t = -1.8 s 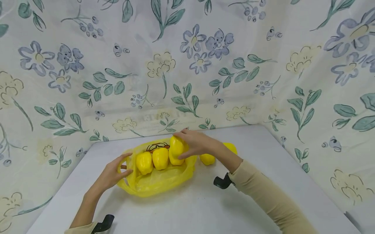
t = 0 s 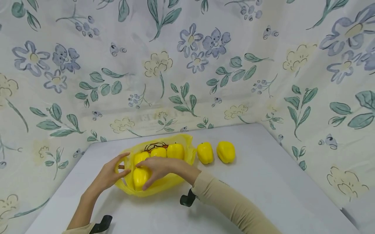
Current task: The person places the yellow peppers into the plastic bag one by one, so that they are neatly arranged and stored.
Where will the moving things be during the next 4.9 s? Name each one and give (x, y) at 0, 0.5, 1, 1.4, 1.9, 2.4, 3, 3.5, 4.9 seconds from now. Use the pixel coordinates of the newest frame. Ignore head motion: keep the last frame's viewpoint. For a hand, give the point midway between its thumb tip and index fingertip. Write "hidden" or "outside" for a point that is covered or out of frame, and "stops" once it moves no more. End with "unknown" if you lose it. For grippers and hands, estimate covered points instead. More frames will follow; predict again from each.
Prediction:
right hand: (135, 178) (133, 181) (135, 181) (144, 172) (165, 157) (193, 151) (217, 147) (221, 151) (222, 149)

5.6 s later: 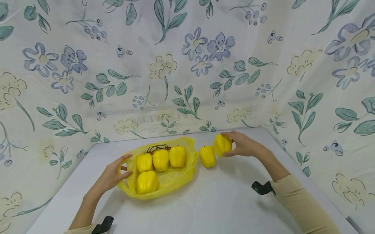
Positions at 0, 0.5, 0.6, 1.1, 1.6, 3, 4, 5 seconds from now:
yellow bell pepper: (223, 146) (206, 142) (203, 142) (185, 147) (176, 156) (163, 173) (165, 176) (165, 176)
right hand: (218, 145) (201, 143) (197, 143) (180, 147) (170, 155) (158, 173) (168, 163) (200, 151)

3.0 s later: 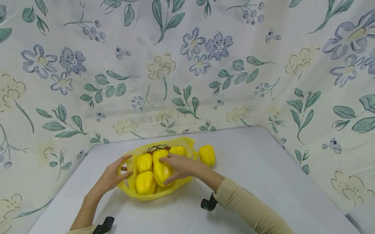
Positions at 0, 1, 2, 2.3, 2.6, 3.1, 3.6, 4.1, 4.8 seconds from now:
yellow bell pepper: (207, 156) (207, 156) (207, 156) (207, 156) (207, 155) (206, 155) (206, 155) (205, 147) (194, 142)
right hand: (158, 172) (168, 163) (199, 151) (201, 152) (201, 154) (201, 155) (201, 155) (200, 147) (189, 143)

